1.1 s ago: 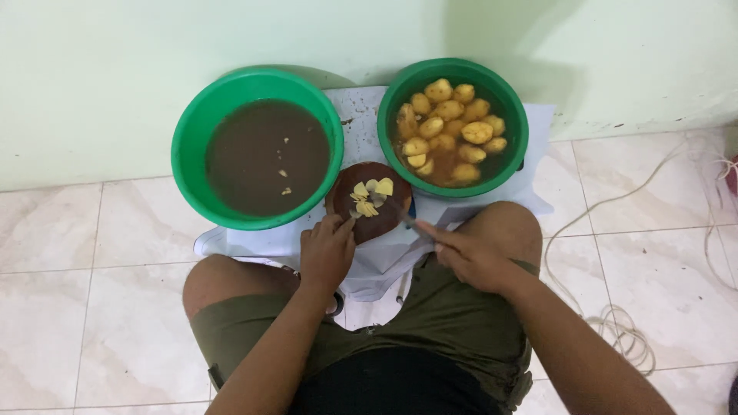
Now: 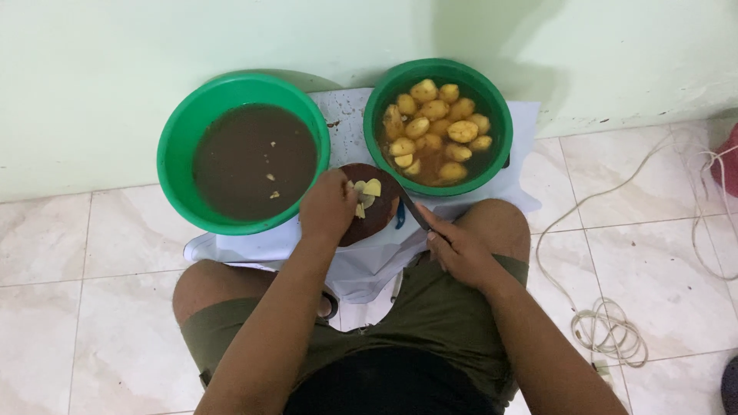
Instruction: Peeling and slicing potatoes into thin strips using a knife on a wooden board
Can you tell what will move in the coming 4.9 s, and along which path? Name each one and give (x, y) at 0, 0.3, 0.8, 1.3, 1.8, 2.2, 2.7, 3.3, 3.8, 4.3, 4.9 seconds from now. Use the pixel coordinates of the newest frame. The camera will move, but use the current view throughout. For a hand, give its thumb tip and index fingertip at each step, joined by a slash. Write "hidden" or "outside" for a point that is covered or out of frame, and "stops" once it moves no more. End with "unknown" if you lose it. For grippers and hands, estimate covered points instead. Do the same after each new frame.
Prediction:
kitchen knife: (417, 216) (377, 217) (349, 233) (343, 240) (341, 241) stops
left hand: (347, 187)/(342, 187) (320, 225)/(318, 219) (317, 222)/(314, 222) (323, 232)/(316, 223) stops
right hand: (433, 234)/(418, 205) (403, 246)/(383, 219) (375, 264)/(354, 234) (365, 271)/(347, 242) (362, 273)/(345, 246) (360, 270)/(343, 245) (363, 277)/(346, 248) (363, 274)/(344, 247) (366, 281)/(348, 252) (364, 279)/(346, 253) (357, 275)/(342, 247)

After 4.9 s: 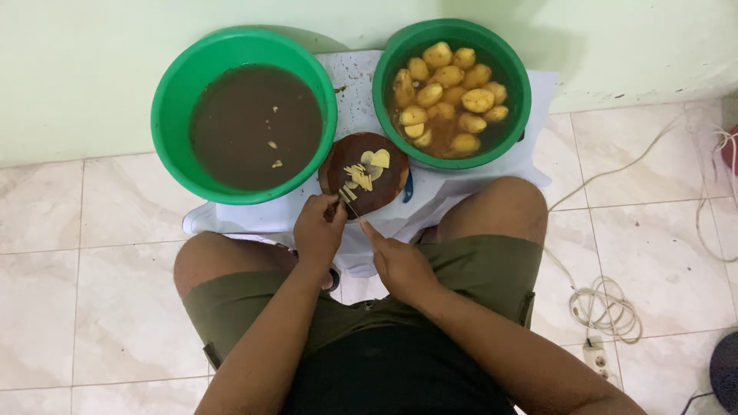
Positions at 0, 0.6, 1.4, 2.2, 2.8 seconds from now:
kitchen knife: (359, 217) (361, 217) (369, 218) (365, 220) (409, 208)
left hand: (338, 205)/(336, 199) (338, 202)/(339, 198) (338, 200)/(329, 199) (339, 200)/(330, 199) (370, 171)/(371, 167)
right hand: (379, 251)/(363, 222) (387, 255)/(368, 226) (390, 252)/(373, 221) (392, 253)/(371, 223) (424, 237)/(413, 204)

